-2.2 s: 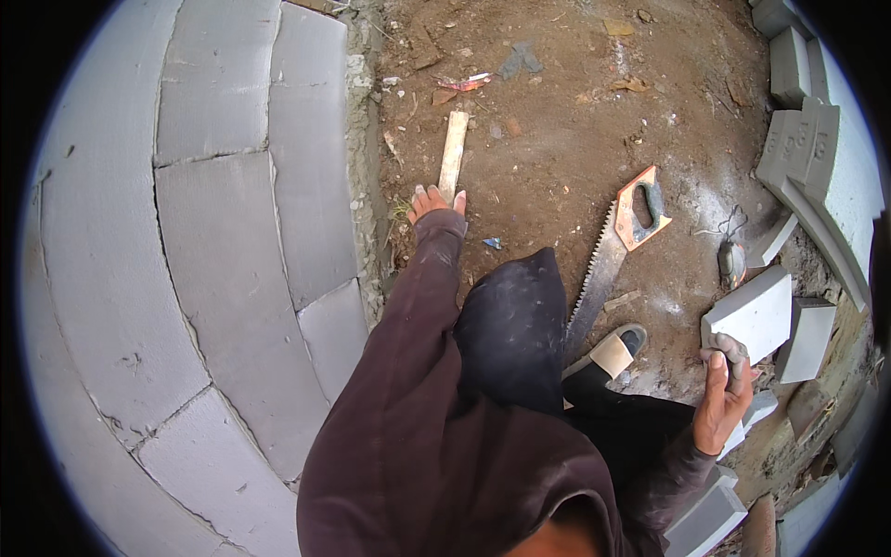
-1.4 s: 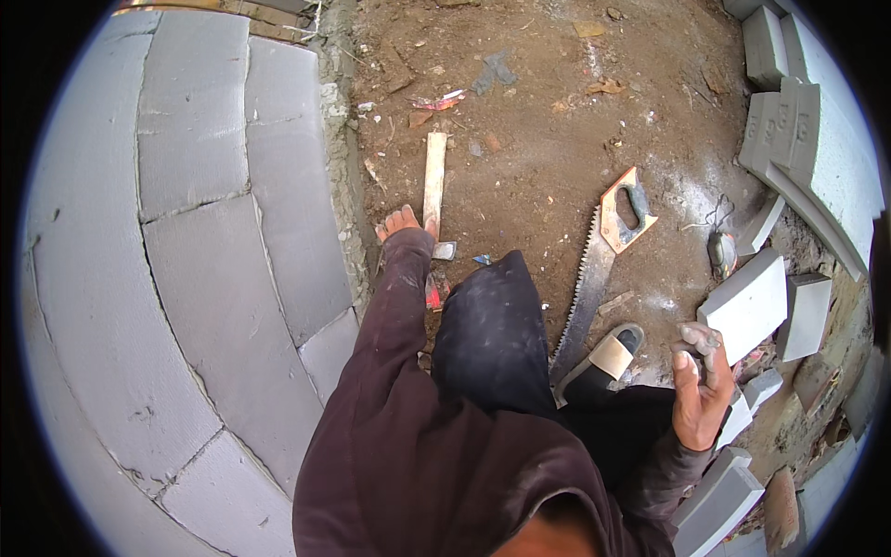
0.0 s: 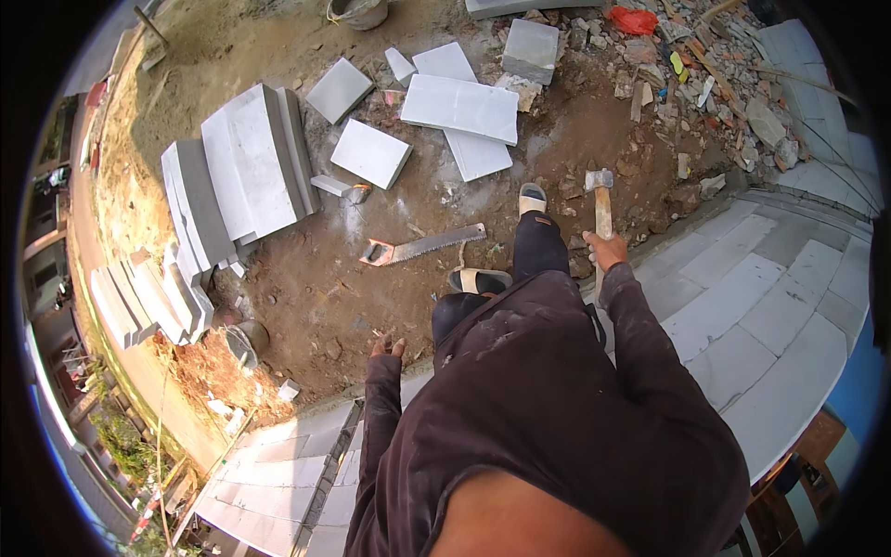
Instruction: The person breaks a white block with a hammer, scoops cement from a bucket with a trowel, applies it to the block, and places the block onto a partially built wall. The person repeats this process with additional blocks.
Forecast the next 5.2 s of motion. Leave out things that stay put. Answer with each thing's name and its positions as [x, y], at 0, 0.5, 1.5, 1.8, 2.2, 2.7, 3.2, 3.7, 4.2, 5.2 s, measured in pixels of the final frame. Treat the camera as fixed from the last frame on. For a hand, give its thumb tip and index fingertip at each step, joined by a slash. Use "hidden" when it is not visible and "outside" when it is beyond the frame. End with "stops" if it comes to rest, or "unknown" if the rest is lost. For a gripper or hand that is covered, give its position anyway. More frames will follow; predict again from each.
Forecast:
wooden-handled hatchet hammer: [603, 220] [601, 211] [533, 148] [541, 160] [562, 101] [568, 150] [543, 155] [528, 142] [527, 138] [569, 113]
long white block: [459, 107] [459, 107] [465, 106] [464, 125] [483, 105] stops
left hand: [400, 341]/[390, 336] [410, 270]/[404, 272] [411, 107]/[398, 108] [404, 114]/[393, 116] [454, 103]/[449, 75] [460, 106]/[476, 79] [463, 109]/[477, 78] [483, 112]/[491, 83] stops
right hand: [588, 234]/[594, 238] [598, 201]/[602, 215] [514, 133]/[523, 137] [517, 143]/[528, 150] [534, 106]/[546, 111] [536, 141]/[545, 141] [523, 152]/[532, 155] [529, 137]/[535, 142] [525, 134]/[530, 140] [541, 134]/[545, 138]

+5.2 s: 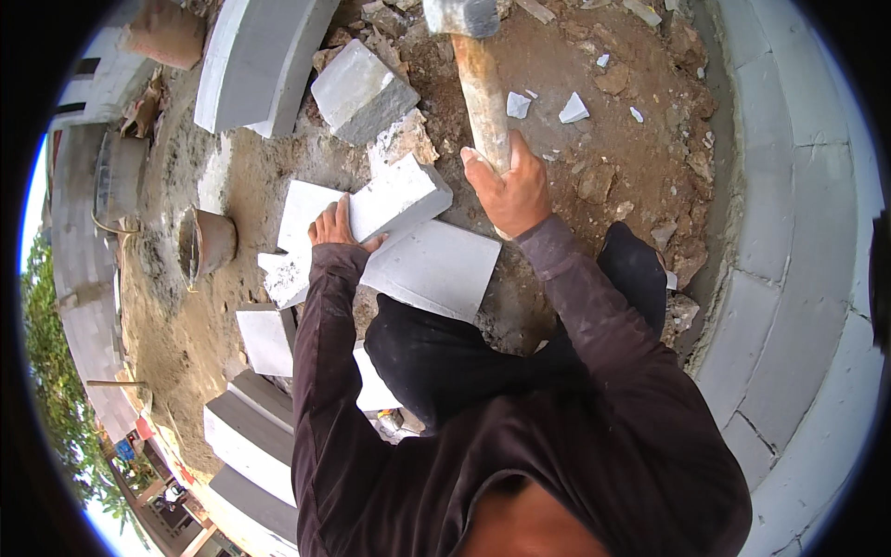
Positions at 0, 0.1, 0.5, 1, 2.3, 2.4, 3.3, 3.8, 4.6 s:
wooden-handled hatchet hammer: [483, 100] [473, 143] [473, 161] [518, 124] [471, 203] [488, 228] [539, 171] [530, 188] [510, 245]
left hand: [381, 239]/[343, 196] [380, 240]/[342, 197] [379, 241]/[341, 197] [367, 217]/[333, 173] [375, 226]/[341, 181] [377, 228]/[341, 181] [388, 237]/[347, 194] [389, 236]/[349, 192] [396, 218]/[356, 175]
right hand: [475, 186]/[489, 179] [472, 195]/[484, 187] [482, 216]/[490, 206] [483, 206]/[496, 199] [475, 238]/[490, 234] [485, 248]/[498, 250] [530, 198]/[548, 202] [522, 212]/[544, 206] [540, 269]/[538, 250]

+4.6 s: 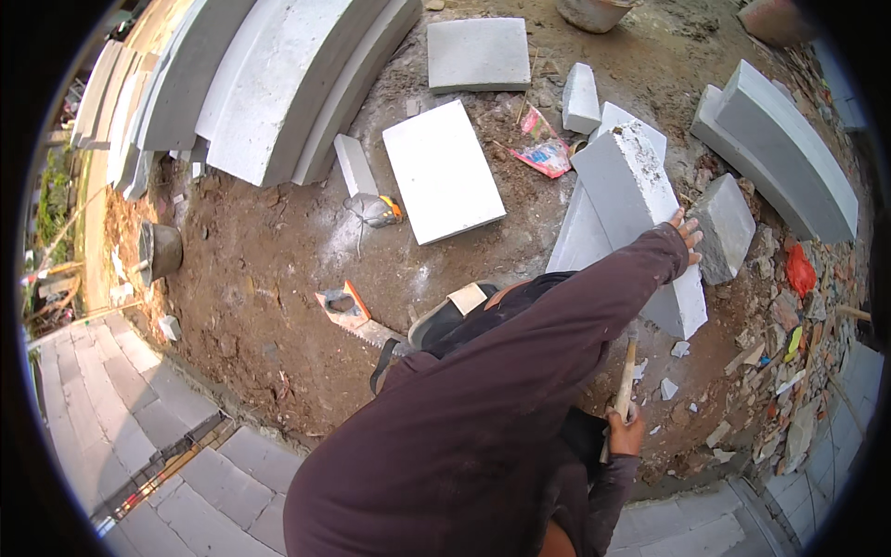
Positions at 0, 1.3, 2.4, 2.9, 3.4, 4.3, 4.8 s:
wooden-handled hatchet hammer: [625, 383] [623, 343] [601, 332] [592, 327] [589, 324] stops
thin bent metal rod: hidden hidden [592, 145] [676, 189] [680, 184] [674, 181] [673, 171]
left hand: [661, 290]/[697, 258] [373, 244]/[367, 243] [570, 160]/[572, 150] [667, 190]/[661, 185] [677, 189]/[676, 186] [670, 186]/[670, 183] [670, 178]/[669, 176]
right hand: [613, 411]/[618, 403] [618, 366]/[641, 351] [590, 369]/[603, 362] [575, 359]/[586, 354] [571, 358]/[583, 353] [568, 361]/[582, 353] [560, 360]/[576, 352]

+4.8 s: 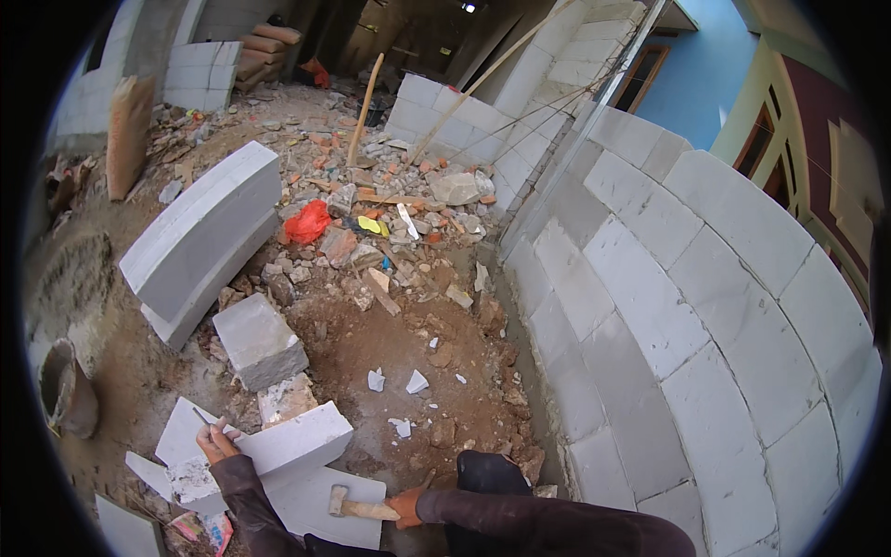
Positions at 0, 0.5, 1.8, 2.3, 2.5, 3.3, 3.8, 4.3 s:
wooden-handled hatchet hammer: [363, 508] [363, 511] [366, 512] [364, 512] [364, 511] [367, 513] [363, 508] [342, 503]
thin bent metal rod: [203, 421] [202, 420] [195, 425] [192, 424] [188, 422] [199, 417] [267, 552] outside
left hand: [209, 429]/[209, 423] [208, 428]/[208, 423] [203, 432]/[203, 428] [197, 431]/[194, 427] [194, 429]/[192, 427] [206, 423]/[205, 422] outside outside
right hand: [401, 525]/[391, 508] [403, 528]/[394, 512] [406, 531]/[394, 509] [405, 531]/[390, 510] [403, 531]/[387, 509] [407, 529]/[406, 511] [401, 524]/[401, 505] [377, 518]/[372, 496]

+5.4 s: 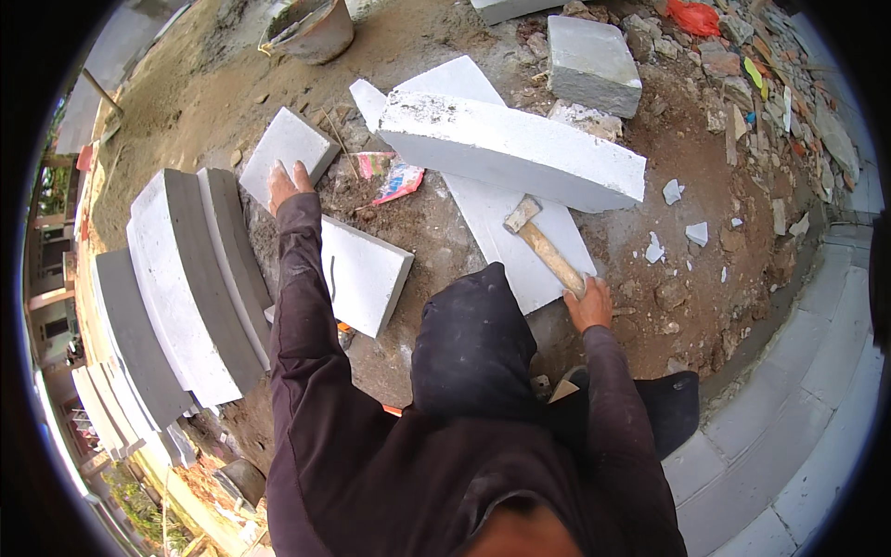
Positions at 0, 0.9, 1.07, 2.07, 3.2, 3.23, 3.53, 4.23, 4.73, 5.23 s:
wooden-handled hatchet hammer: [546, 251] [559, 264] stops
left hand: [301, 161]/[279, 159] [505, 130]/[489, 92] [449, 104]/[418, 79] outside outside outside outside/[335, 550] outside outside outside
right hand: [569, 292]/[586, 275] [607, 332]/[608, 338] [658, 275]/[660, 280] [743, 178]/[742, 181] [176, 442]/[177, 430] [173, 438]/[173, 426] [173, 467]/[171, 457] [201, 492]/[197, 478] [216, 461]/[208, 441] [223, 459]/[227, 459]

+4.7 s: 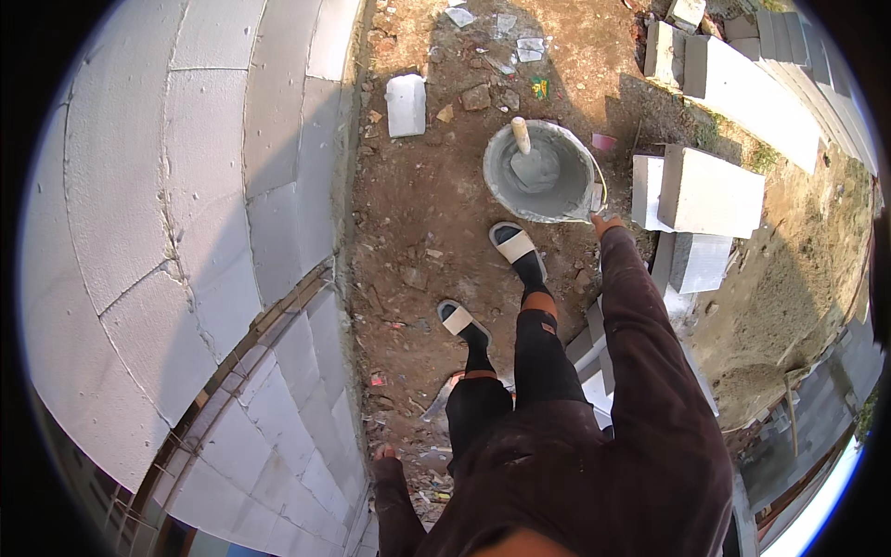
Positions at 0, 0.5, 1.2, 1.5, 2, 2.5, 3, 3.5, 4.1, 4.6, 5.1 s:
grey cement bucket: [540, 171] [539, 172] [554, 194] [503, 231] [362, 369] [358, 403] [368, 435] [365, 465] [382, 525] [388, 529] [421, 515]
wooden-handled trowel: [528, 153] [526, 154] [532, 183] [476, 222] [347, 363] [351, 406] [374, 436] [372, 463] [384, 527] [393, 533] [426, 517]
left hand: [382, 442]/[386, 442] [426, 441]/[423, 436] [474, 439]/[475, 433] [501, 445]/[504, 441] [533, 464]/[531, 459] [549, 459]/[565, 447] [565, 419]/[579, 405] [520, 498]/[530, 485] [485, 461]/[498, 452] [454, 476]/[462, 466] [456, 501]/[461, 495]
right hand: [590, 216]/[613, 219] [587, 169]/[580, 176] [565, 141]/[577, 142] [507, 163]/[530, 157] [323, 349]/[345, 324] [320, 408]/[328, 401] [332, 454]/[334, 445] [336, 489]/[337, 481] [365, 535]/[367, 530] [378, 540]/[380, 537] [414, 519]/[413, 516]

